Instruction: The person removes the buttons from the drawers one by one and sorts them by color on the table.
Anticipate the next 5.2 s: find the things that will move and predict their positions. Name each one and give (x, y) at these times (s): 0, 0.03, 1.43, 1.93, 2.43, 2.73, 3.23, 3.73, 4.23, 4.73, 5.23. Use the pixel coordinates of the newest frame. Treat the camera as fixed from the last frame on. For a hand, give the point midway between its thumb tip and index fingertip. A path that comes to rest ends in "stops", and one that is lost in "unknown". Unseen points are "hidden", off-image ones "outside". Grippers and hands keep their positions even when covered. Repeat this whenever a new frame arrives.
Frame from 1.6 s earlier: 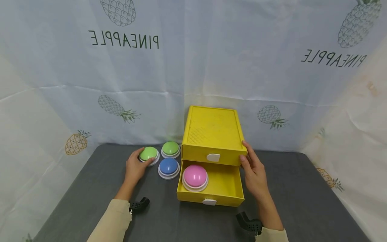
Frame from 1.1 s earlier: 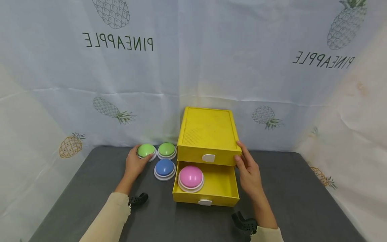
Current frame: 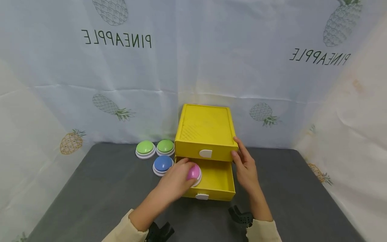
pink button with white base: (193, 174) (193, 174) (196, 179) (196, 178) (179, 166) (160, 167) (150, 173) (156, 187) stops
left hand: (195, 176) (195, 176) (200, 179) (200, 178) (178, 161) (156, 161) (146, 165) (154, 180) (156, 182) (160, 187) (161, 186)
right hand: (235, 146) (235, 146) (234, 146) (235, 146) (235, 146) (235, 146) (236, 146) (236, 146) (236, 146) (234, 148) (233, 154)

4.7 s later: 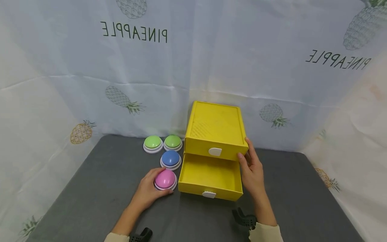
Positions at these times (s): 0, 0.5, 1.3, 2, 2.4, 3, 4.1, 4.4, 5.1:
yellow drawer with white handle: (211, 179) (211, 179) (211, 179) (212, 177) (211, 175) (211, 169) (210, 163) stops
left hand: (167, 182) (168, 181) (178, 182) (207, 198) (207, 189) (207, 176) (204, 178) stops
right hand: (244, 147) (243, 153) (242, 153) (243, 154) (243, 155) (243, 154) (236, 160) (243, 157) (235, 148)

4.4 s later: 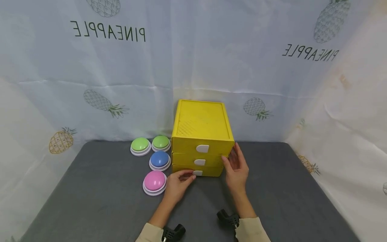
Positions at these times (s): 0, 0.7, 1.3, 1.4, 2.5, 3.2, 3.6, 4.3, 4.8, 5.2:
yellow drawer with white handle: (198, 172) (198, 172) (198, 173) (198, 174) (199, 182) (198, 184) (199, 187) stops
left hand: (195, 176) (194, 176) (194, 178) (194, 179) (194, 194) (194, 199) (195, 204) (196, 214) (200, 192) (211, 185)
right hand: (230, 151) (222, 144) stops

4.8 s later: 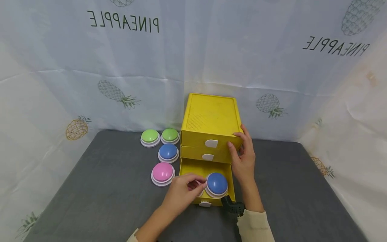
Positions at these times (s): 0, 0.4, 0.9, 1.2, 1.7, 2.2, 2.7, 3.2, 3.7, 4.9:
blue button with white base: (216, 185) (216, 185) (218, 183) (218, 185) (217, 186) (207, 182) (180, 166) (153, 153) (134, 155) (135, 159)
left hand: (206, 187) (218, 180) (219, 182) (221, 188) (225, 190) (217, 183) (193, 172) (154, 154) (131, 151) (132, 156)

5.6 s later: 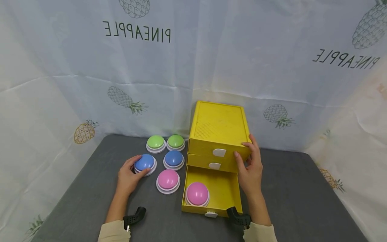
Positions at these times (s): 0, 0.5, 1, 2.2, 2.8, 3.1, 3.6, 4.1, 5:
pink button with white base: (197, 195) (197, 195) (197, 195) (201, 195) (202, 195) (205, 195) (207, 197) stops
left hand: (143, 163) (147, 159) (148, 158) (207, 189) (209, 194) (207, 191) (210, 194) (212, 195) (214, 197)

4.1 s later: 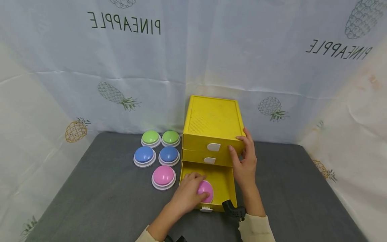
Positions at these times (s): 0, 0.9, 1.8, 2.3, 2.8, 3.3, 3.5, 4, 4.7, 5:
pink button with white base: (203, 192) (204, 192) (174, 177) (144, 169) (137, 174) (137, 177) (138, 178) (137, 178) (139, 175) (139, 175)
left hand: (207, 189) (210, 191) (178, 172) (144, 161) (136, 166) (136, 169) (136, 171) (140, 176) stops

